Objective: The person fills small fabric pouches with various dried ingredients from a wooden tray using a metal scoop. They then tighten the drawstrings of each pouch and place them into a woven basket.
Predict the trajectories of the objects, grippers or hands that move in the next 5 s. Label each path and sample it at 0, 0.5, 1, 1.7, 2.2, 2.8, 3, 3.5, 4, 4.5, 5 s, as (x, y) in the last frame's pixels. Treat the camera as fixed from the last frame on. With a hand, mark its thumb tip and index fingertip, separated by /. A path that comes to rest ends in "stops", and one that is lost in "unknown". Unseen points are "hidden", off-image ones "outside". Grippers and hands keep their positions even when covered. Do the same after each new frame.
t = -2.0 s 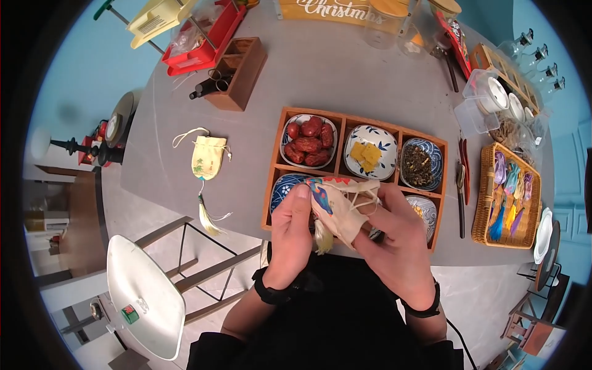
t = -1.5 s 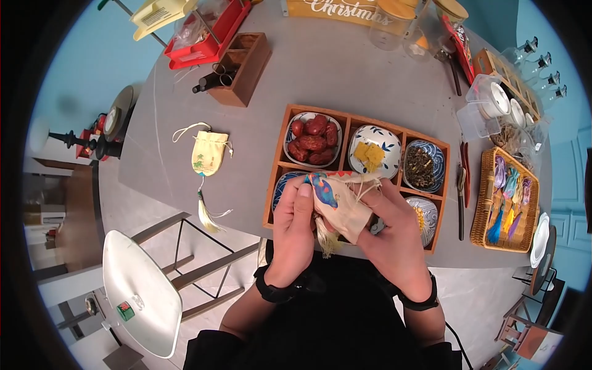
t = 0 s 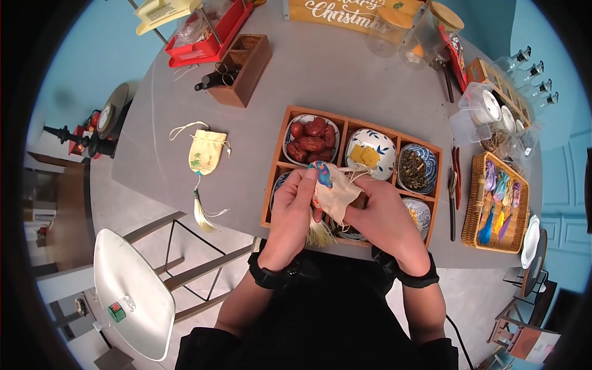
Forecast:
cream floral drawstring pouch: (333, 191) (322, 185) (303, 176) (324, 185) (292, 182) (302, 186) (226, 154) (203, 148) (200, 154) stops
pink and purple drawstring pouch: (516, 193) (516, 193) (516, 193) (516, 193) (516, 193) (516, 193) (516, 193) (516, 193) (516, 193) (513, 196) (540, 213)
yellow dried slices: hidden (355, 192) (377, 154) hidden hidden hidden hidden hidden hidden hidden hidden
yellow dried slice: hidden hidden (294, 189) (343, 171) (377, 159) hidden hidden hidden hidden hidden hidden
left hand: (307, 167)/(324, 180) (291, 167)/(310, 175) (269, 166)/(290, 163) (287, 166)/(308, 176) (263, 177)/(285, 164) (274, 193)/(279, 188) (205, 173)/(209, 168) (202, 167)/(191, 149) (222, 177)/(221, 169) (218, 189)/(220, 178) (286, 181)/(288, 168)
right hand: (343, 207)/(341, 192) (345, 204)/(343, 191) (378, 162)/(379, 151) (341, 205)/(343, 195) (386, 165)/(389, 146) (323, 180)/(322, 170) (334, 178)/(333, 140) (483, 214)/(477, 222) (511, 218)/(507, 215) (514, 200)/(512, 203) (539, 223)/(536, 223)

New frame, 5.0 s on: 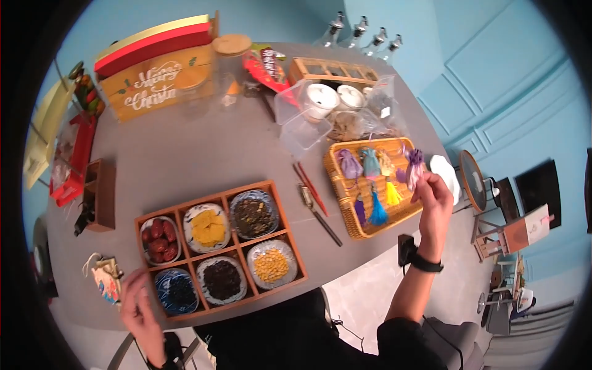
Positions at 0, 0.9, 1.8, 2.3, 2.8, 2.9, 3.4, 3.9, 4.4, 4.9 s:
pink and purple drawstring pouch: (414, 170) (172, 269) (187, 255) (183, 260) (181, 256) (176, 256) (181, 254) (175, 258) (188, 266) (174, 251)
left hand: (145, 290)/(145, 278) (175, 282)/(170, 275) (175, 263)/(173, 267) (175, 261)/(173, 266) (172, 259)/(175, 268) (178, 262)/(182, 269) (196, 279)/(183, 265) (208, 272)/(174, 231) (205, 286)/(187, 247) (192, 285)/(173, 241)
right hand: (420, 179)/(417, 180) (188, 273)/(185, 256) (206, 253)/(204, 238) (196, 259)/(194, 248) (199, 254)/(192, 251) (193, 256)/(187, 250) (199, 274)/(193, 248) (201, 285)/(188, 260) (221, 281)/(212, 277) (268, 228)/(261, 217)

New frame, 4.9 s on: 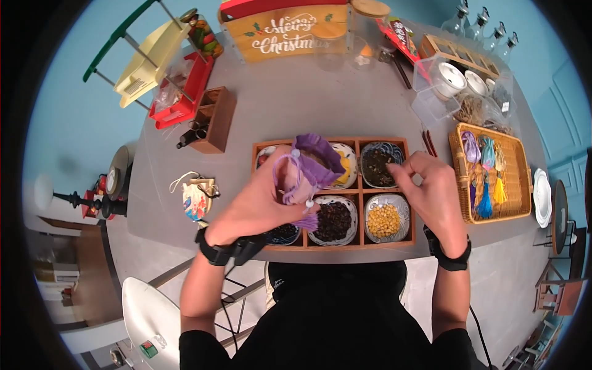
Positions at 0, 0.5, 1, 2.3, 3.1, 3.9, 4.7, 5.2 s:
pink and purple drawstring pouch: (308, 168) (372, 159) (390, 156) (382, 159) stops
metal scoop with dark handle: hidden (436, 178) (435, 183) (407, 170) (412, 170) (410, 173) (410, 172) (417, 172)
left hand: (314, 208)/(308, 160) (345, 166)/(362, 146) (364, 135)/(389, 130) (358, 154)/(373, 139) (355, 156)/(371, 139) (359, 158)/(378, 142) (357, 148)/(373, 135) (354, 147)/(371, 134)
right hand: (401, 175)/(397, 163) (441, 206)/(441, 195) (442, 205)/(447, 202) (412, 179)/(403, 173) (415, 178)/(411, 162) (421, 184)/(418, 170) (424, 180)/(415, 174) (431, 179)/(425, 172)

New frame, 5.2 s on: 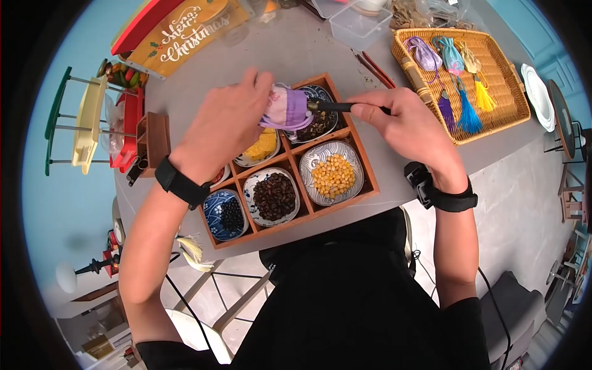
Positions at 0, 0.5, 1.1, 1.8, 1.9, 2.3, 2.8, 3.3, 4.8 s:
pink and purple drawstring pouch: (287, 108) (285, 107) (292, 109) (285, 107) (288, 110) (275, 112) (288, 107) (289, 109) (280, 116)
metal scoop with dark handle: (342, 106) (337, 104) (334, 109) (328, 99) (322, 103) (335, 109) (319, 104) (343, 110) (340, 117)
left hand: (253, 113)/(261, 90) (249, 114)/(259, 88) (253, 109)/(269, 87) (249, 113)/(262, 88) (255, 114)/(268, 89) (244, 117)/(253, 91) (261, 118)/(272, 87) (251, 107)/(262, 86) (254, 125)/(252, 97)
right hand: (357, 108)/(352, 101) (354, 107)/(345, 102) (345, 112)/(337, 106) (346, 103)/(338, 96) (332, 107)/(321, 97) (359, 115)/(349, 103) (331, 107)/(322, 104) (357, 110)/(348, 105) (356, 118)/(347, 111)

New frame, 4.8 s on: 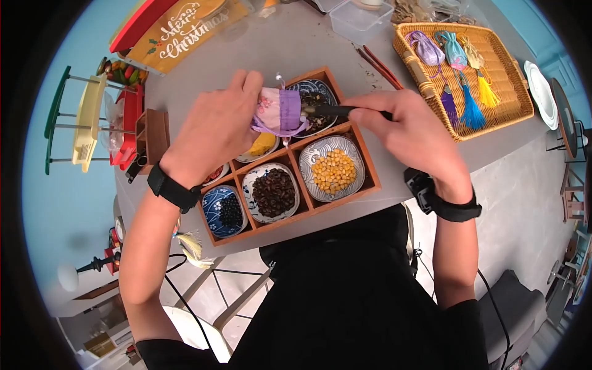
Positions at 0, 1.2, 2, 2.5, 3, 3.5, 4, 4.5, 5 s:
pink and purple drawstring pouch: (278, 110) (289, 110) (287, 113) (289, 117) (283, 113) (288, 108) (200, 108) (173, 74) (123, 144)
metal scoop with dark handle: (339, 111) (328, 104) (318, 109) (325, 115) (339, 114) (336, 103) (409, 118) hidden hidden
left hand: (252, 120)/(250, 92) (264, 123)/(272, 90) (265, 122)/(271, 92) (263, 123)/(273, 94) (257, 120)/(261, 92) (258, 118)/(267, 87) (214, 136)/(214, 100) (191, 111)/(226, 99) (126, 148)/(146, 134)
right hand: (357, 112)/(347, 105) (342, 110)/(332, 99) (330, 111)/(322, 105) (335, 116)/(327, 106) (357, 118)/(349, 107) (349, 108)/(340, 97) (425, 143)/(427, 130) (285, 102)/(284, 53) (164, 50)/(177, 41)

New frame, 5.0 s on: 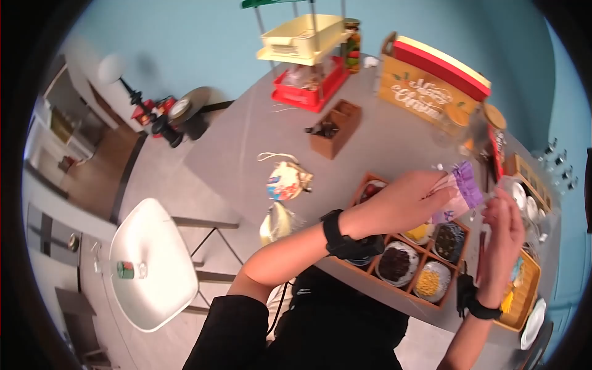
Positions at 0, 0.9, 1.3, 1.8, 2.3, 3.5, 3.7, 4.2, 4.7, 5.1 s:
pink and purple drawstring pouch: (456, 192) (285, 164) (298, 165) stops
gold pouch with yellow tassel: (521, 277) (521, 277) (522, 277) (537, 284) (429, 266) (428, 270) (426, 272) (430, 260) (435, 261) (432, 279)
left hand: (448, 190)/(448, 193) (277, 191)/(280, 175) (295, 181)/(298, 165) (401, 258)/(404, 260) (426, 269)/(427, 259) (417, 278)/(416, 270) (416, 262)/(411, 260) (423, 272)/(422, 270) (427, 274)/(426, 273) (421, 278)/(416, 276)
right hand: (501, 201)/(496, 191) (523, 298)/(520, 301) (519, 277)/(524, 274) (524, 297)/(529, 294) (453, 267)/(455, 258) (425, 285)/(427, 286) (423, 288)/(427, 289) (428, 288)/(432, 277) (425, 286)/(432, 280) (413, 307)/(430, 287)

